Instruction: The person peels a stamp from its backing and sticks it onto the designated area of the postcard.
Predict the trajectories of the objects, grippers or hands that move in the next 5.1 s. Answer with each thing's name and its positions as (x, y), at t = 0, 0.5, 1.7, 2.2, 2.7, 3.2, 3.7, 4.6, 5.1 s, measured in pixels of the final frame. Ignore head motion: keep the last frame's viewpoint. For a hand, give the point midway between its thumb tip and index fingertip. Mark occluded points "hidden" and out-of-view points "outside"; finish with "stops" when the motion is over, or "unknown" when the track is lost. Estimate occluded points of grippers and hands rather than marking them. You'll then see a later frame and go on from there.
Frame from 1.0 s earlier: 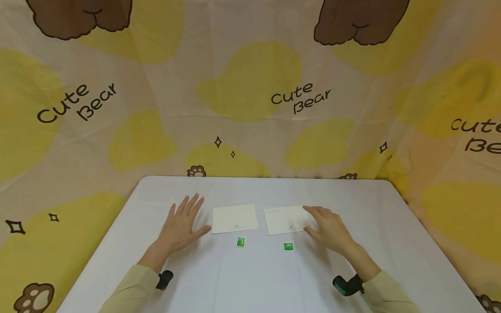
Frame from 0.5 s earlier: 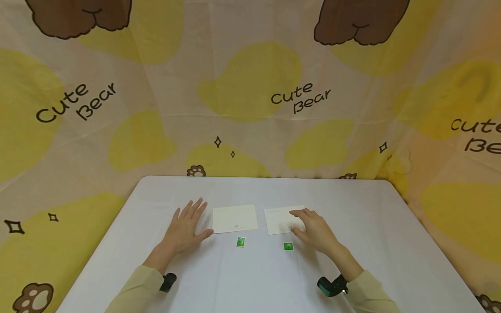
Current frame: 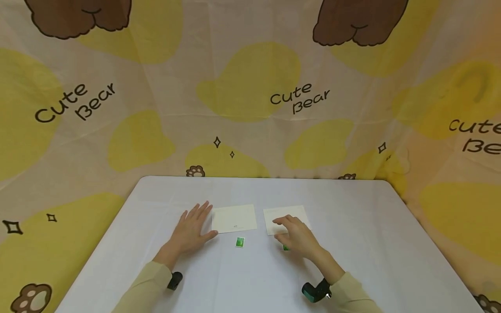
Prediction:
green postage stamp: (240, 243) (240, 243) (240, 243) (240, 241) (240, 240) (240, 240) (242, 238) (251, 229) (252, 225)
right hand: (272, 230) (254, 236) (238, 240) (238, 242) (240, 241) (240, 240) (242, 238) (251, 230) (252, 226)

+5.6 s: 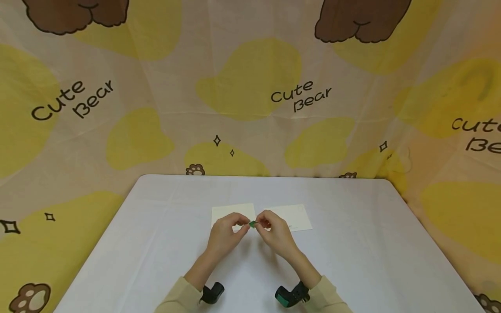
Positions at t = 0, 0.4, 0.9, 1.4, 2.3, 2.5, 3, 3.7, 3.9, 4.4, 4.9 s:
green postage stamp: (253, 224) (255, 223) (256, 222) (257, 225) (260, 223) (261, 223) (261, 224) (261, 225) (261, 225) (261, 228) (262, 229)
left hand: (246, 225) (249, 224) (248, 223) (250, 225) (252, 227) (253, 227) (254, 227) (253, 227) (255, 226) stops
right hand: (253, 225) (255, 224) (259, 224) (259, 228) (262, 226) (262, 225) (261, 226) (265, 225) (264, 225) stops

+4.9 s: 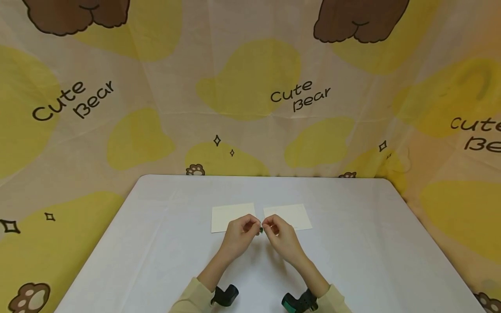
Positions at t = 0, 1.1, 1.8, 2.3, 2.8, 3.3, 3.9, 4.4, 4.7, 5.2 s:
green postage stamp: (261, 229) (261, 230) (262, 231) (262, 230) (262, 228) (259, 228) (256, 229) (251, 228) (251, 228) (247, 228)
translucent stamp backing: hidden hidden hidden hidden (265, 227) (265, 227) (266, 230) (266, 231) (262, 236) (254, 246)
left hand: (257, 227) (257, 228) (258, 230) (257, 230) (254, 230) (251, 231) (248, 232) (244, 232) (243, 231) (239, 231)
right hand: (260, 226) (261, 228) (261, 229) (263, 228) (265, 228) (267, 227) (267, 228) (266, 230) (263, 234) (258, 244)

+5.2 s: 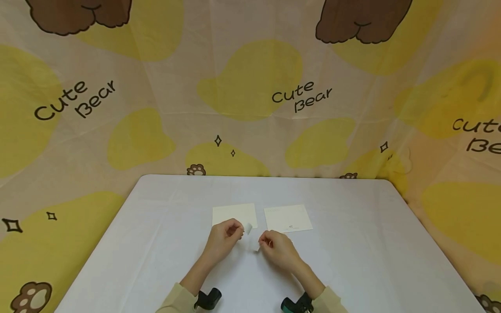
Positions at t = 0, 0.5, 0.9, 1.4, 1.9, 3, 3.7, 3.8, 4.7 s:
green postage stamp: (248, 229) (248, 228) (249, 227) (251, 229) (254, 232) (258, 234) (257, 228) stops
left hand: (240, 231) (240, 231) (241, 231) (243, 231) (247, 234) (250, 237) (249, 233) (248, 232) (247, 227)
right hand: (258, 245) (257, 247) (258, 245) (258, 238) (258, 232) (259, 234) (259, 227) (259, 228) (255, 237)

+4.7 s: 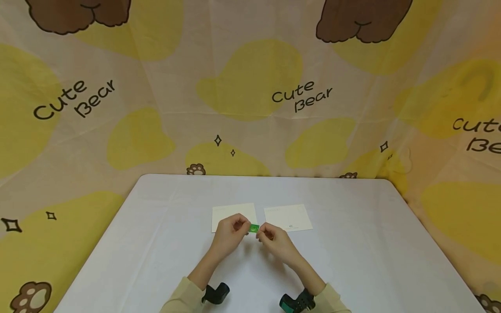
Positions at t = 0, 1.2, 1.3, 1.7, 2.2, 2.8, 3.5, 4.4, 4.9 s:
green postage stamp: (254, 229) (254, 235) (255, 235) (255, 232) (254, 232) (254, 238) stops
left hand: (247, 226) (248, 232) (248, 231) (246, 232) (247, 229) (248, 233) (241, 232) (217, 218) (216, 219)

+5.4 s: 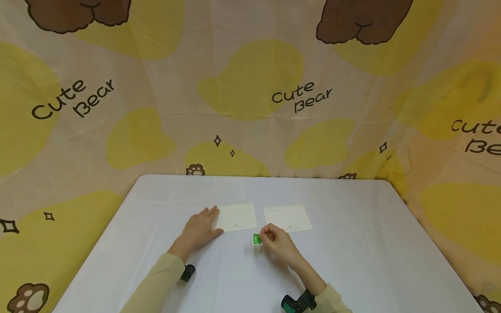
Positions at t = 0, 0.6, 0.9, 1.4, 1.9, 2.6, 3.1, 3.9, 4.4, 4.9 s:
green postage stamp: (258, 239) (255, 233) (257, 224) (256, 213) (254, 206) (249, 205) stops
right hand: (257, 238) (255, 231) (256, 223) (255, 212) (253, 205) (249, 203) (249, 205) stops

